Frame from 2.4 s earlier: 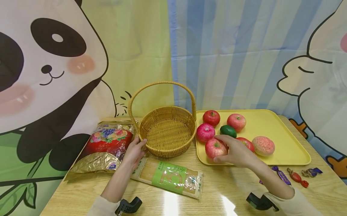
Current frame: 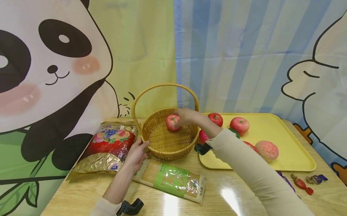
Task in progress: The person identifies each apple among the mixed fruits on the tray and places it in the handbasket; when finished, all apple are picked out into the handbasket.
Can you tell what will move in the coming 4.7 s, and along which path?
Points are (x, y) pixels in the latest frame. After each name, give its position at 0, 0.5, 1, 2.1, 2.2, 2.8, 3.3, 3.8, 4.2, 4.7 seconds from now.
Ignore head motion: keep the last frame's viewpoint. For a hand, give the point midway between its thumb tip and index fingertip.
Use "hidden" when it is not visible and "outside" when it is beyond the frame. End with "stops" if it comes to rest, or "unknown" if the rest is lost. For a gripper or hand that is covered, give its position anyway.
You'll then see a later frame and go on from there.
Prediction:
magenta apple: (209, 135) (209, 135) (208, 136) (212, 134) (212, 134) (175, 126) (159, 125) (156, 129) (156, 131) (156, 132)
right hand: (172, 120) (203, 128) (208, 133) (211, 132) (210, 132) (173, 123) (156, 122) (153, 126) stops

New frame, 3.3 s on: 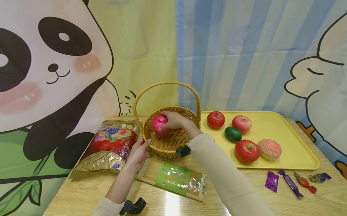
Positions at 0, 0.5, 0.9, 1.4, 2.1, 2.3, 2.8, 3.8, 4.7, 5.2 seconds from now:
magenta apple: (160, 124) (158, 128) stops
red apple: (216, 120) (216, 120) (216, 120) (216, 120) (216, 120) (216, 120) (216, 120) (216, 120) (193, 129) (170, 139)
right hand: (158, 121) (155, 125) (155, 127) (157, 126) (202, 121) (211, 115) (216, 116) (215, 117) (193, 126) (168, 137)

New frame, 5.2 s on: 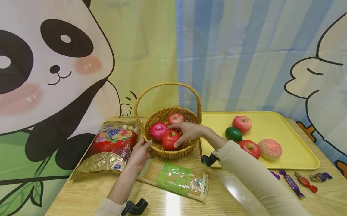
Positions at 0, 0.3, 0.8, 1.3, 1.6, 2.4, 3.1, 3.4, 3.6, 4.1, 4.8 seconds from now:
large red apple: (249, 150) (249, 150) (249, 150) (249, 150) (249, 150) (248, 151) (248, 151) (247, 152) (244, 148) (205, 135) (185, 128)
right hand: (169, 137) (164, 140) (162, 140) (181, 136) (213, 142) (248, 150) (247, 151) (246, 152) (242, 149) (206, 135) (183, 127)

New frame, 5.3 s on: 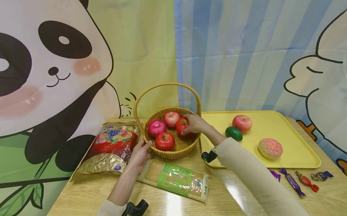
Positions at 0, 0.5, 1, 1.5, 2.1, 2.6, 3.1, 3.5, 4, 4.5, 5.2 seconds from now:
light pink apple: (242, 124) (242, 124) (242, 124) (242, 124) (242, 124) (242, 124) (242, 124) (242, 124) (244, 119) (214, 126) (184, 136)
right hand: (181, 125) (181, 123) (181, 123) (193, 126) (239, 118) (247, 122) (243, 122) (243, 122) (244, 118) (214, 124) (183, 133)

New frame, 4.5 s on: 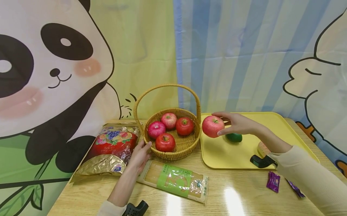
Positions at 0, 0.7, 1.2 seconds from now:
light pink apple: (213, 127) (183, 136) hidden
right hand: (214, 125) (182, 134) unknown

